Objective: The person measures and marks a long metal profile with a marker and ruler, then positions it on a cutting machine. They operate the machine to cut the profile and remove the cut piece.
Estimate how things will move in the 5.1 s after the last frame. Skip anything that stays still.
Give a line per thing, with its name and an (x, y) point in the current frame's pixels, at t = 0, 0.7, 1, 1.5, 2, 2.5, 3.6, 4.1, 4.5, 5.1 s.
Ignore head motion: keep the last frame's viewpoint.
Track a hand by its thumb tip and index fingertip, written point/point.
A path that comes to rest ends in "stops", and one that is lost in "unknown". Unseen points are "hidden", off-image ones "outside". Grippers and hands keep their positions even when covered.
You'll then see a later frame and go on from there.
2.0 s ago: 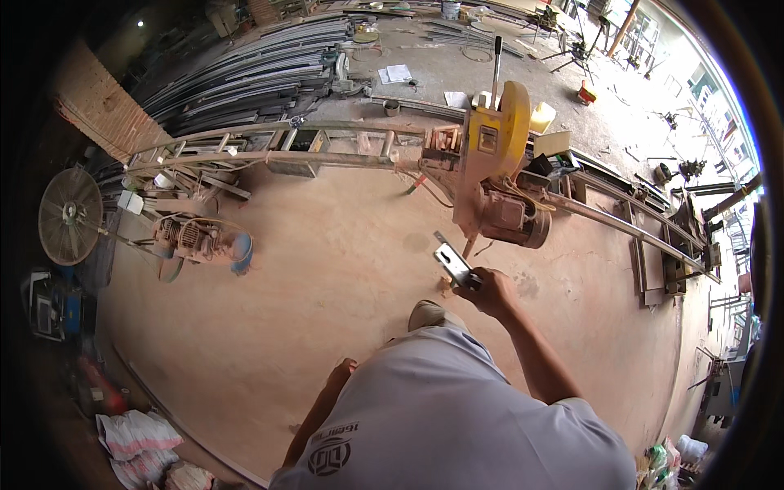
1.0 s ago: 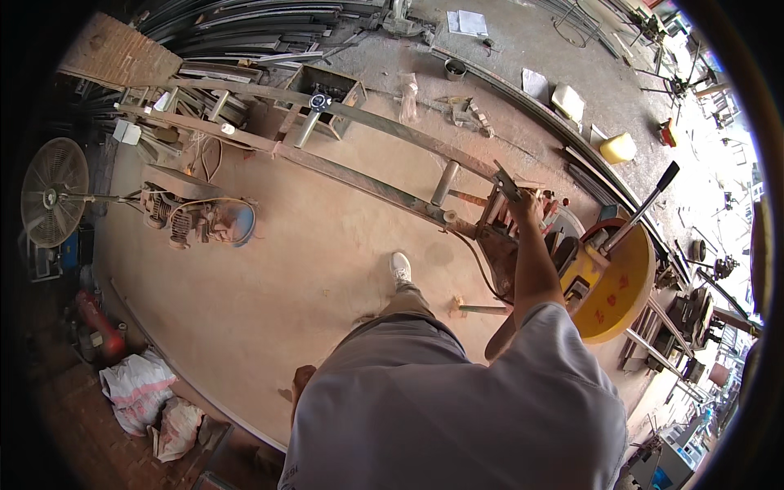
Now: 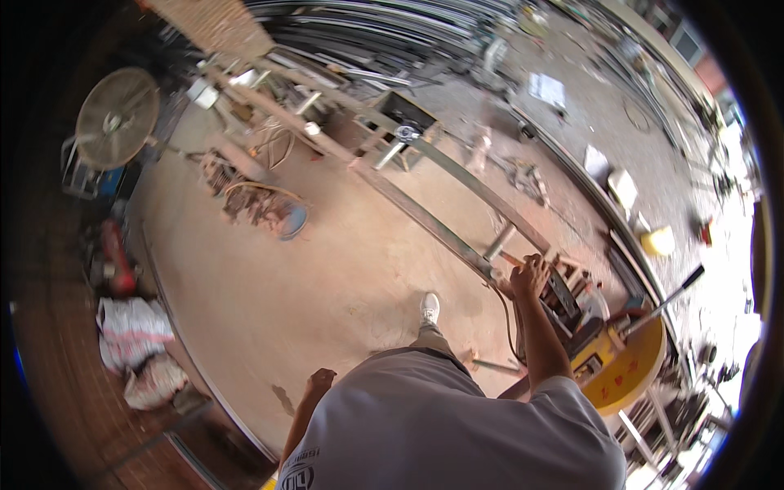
left hand: (333, 371)/(335, 373) (362, 445)/(359, 444) (365, 482)/(365, 481) outside outside outside outside outside stops
right hand: (519, 268)/(528, 259) (397, 327)/(398, 324) (360, 337)/(360, 334) (258, 417)/(258, 413) (261, 488)/outside outside outside outside (236, 489)/outside (235, 486)/outside

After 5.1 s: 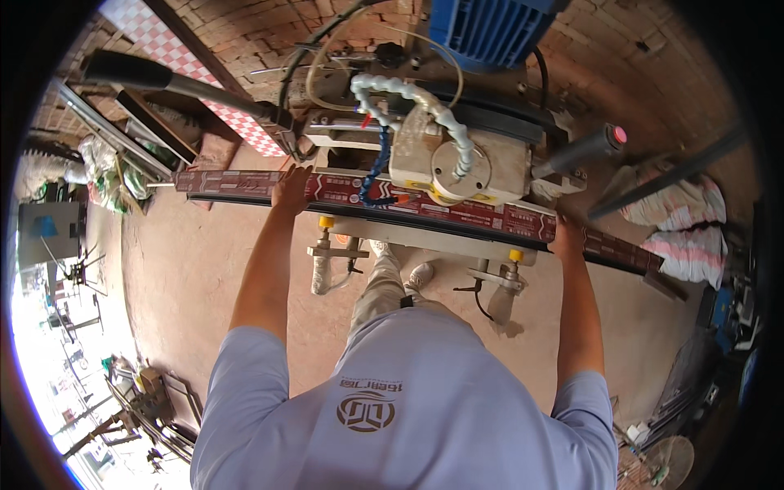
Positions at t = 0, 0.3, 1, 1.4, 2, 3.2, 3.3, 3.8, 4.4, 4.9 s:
left hand: (306, 201)/(310, 167) (305, 199)/(312, 167) (323, 249)/(308, 249) (347, 254)/(337, 256) (340, 262)/(334, 259) (337, 261)/(330, 262) (338, 262)/(331, 261) (343, 260)/(339, 258) (341, 259)/(336, 258) (347, 258)/(341, 259)
right hand: (553, 245)/(558, 211) (556, 245)/(560, 214) (515, 278)/(531, 274) (497, 287)/(501, 289) (494, 292)/(496, 295) (492, 293)/(495, 295) (493, 293)/(496, 295) (496, 289)/(497, 294) (495, 290)/(496, 293) (490, 288)/(493, 294)

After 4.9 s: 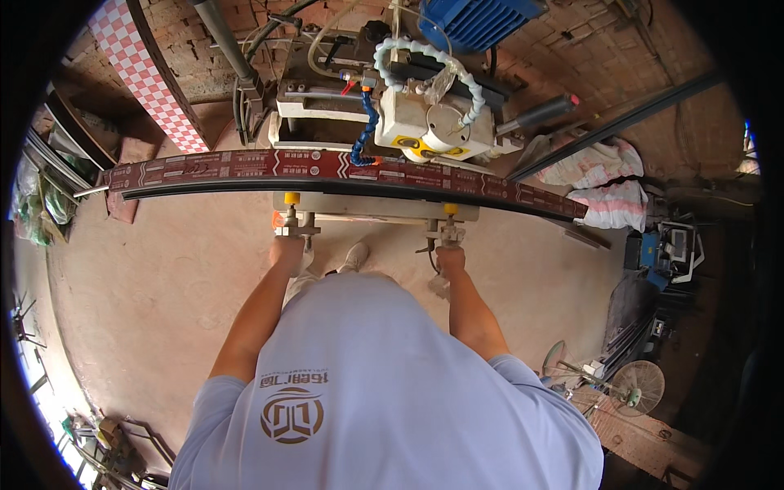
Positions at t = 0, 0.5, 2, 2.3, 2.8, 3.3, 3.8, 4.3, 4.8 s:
left hand: (298, 240)/(290, 243) (294, 244)/(288, 246) (286, 244)/(281, 244) (282, 243)/(279, 243) (280, 239)/(278, 240) (283, 239)/(279, 243) (272, 249)/(274, 249) (288, 238)/(283, 240) (288, 240)/(284, 242)

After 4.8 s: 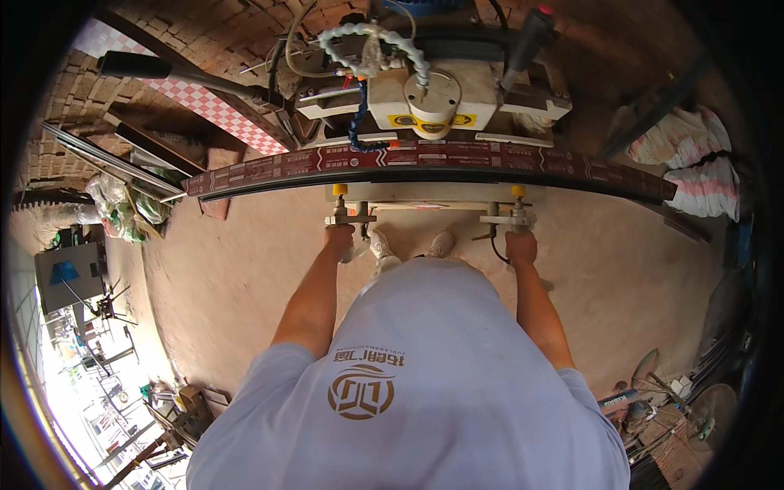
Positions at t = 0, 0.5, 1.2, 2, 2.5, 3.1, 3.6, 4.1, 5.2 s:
left hand: (353, 229)/(349, 231) (358, 232)/(349, 235) (342, 262)/(333, 260) (295, 208)/(290, 210) (308, 68)/(317, 74) (361, 35)/(362, 59) (368, 28)/(360, 42) (364, 43)/(363, 55) (363, 39)/(364, 55)
right hand: (509, 235)/(516, 239) (510, 237)/(519, 241) (504, 231)/(522, 234) (537, 197)/(559, 186) (376, 7)/(371, 10) (374, 34)/(372, 25) (387, 36)/(372, 24) (386, 27)/(375, 22) (384, 35)/(375, 27)

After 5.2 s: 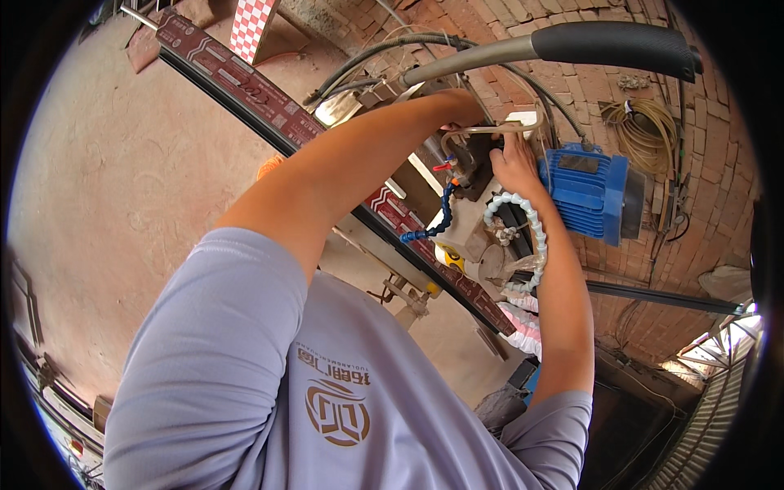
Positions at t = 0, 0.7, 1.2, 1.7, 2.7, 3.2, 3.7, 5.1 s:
left hand: (475, 119)/(459, 126) (490, 119)/(471, 118) (500, 114)/(480, 119) (473, 135)/(484, 131) (484, 120)/(482, 111) (414, 85)/(419, 99) (260, 224)/(261, 228) (258, 228)/(261, 232)
right hand: (496, 151)/(499, 135) (497, 151)/(499, 138) (496, 150)/(498, 138) (494, 150)/(496, 136) (486, 143)/(492, 130) (546, 159)/(521, 132) (563, 337)/(559, 326) (528, 342)/(520, 330)

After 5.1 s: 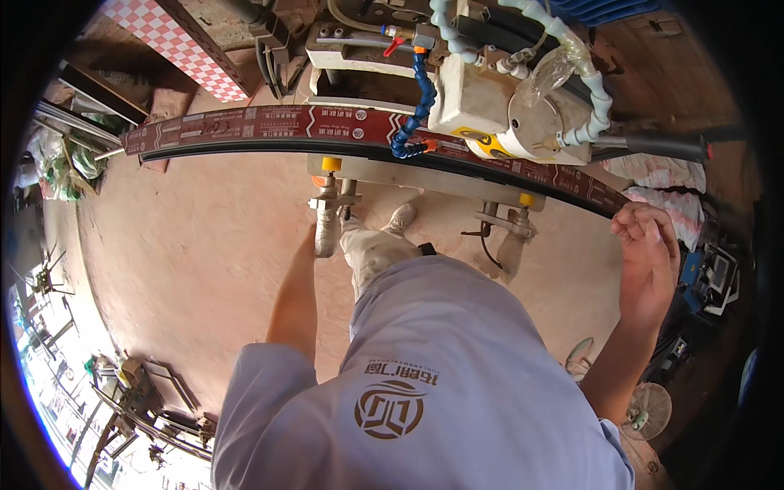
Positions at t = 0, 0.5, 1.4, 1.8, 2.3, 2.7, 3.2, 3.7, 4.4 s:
short black profile piece: (533, 51) (533, 51) (533, 51) (533, 51) (533, 51) (534, 62) (560, 63) (575, 71) (547, 273)
left hand: (329, 224)/(335, 226) (336, 220)/(340, 220) (282, 206)/(281, 199) (284, 197)/(278, 184) (304, 190)/(301, 173) (293, 199)/(292, 187) (309, 204)/(309, 192) (335, 208)/(337, 195) (537, 285)/(529, 269)
right hand: (657, 233)/(639, 215) (670, 236)/(659, 219) (661, 191)/(664, 171) (607, 165)/(605, 151) (597, 79)/(586, 73) (599, 83)/(591, 78) (612, 83)/(602, 78) (623, 95)/(620, 93) (577, 300)/(580, 291)

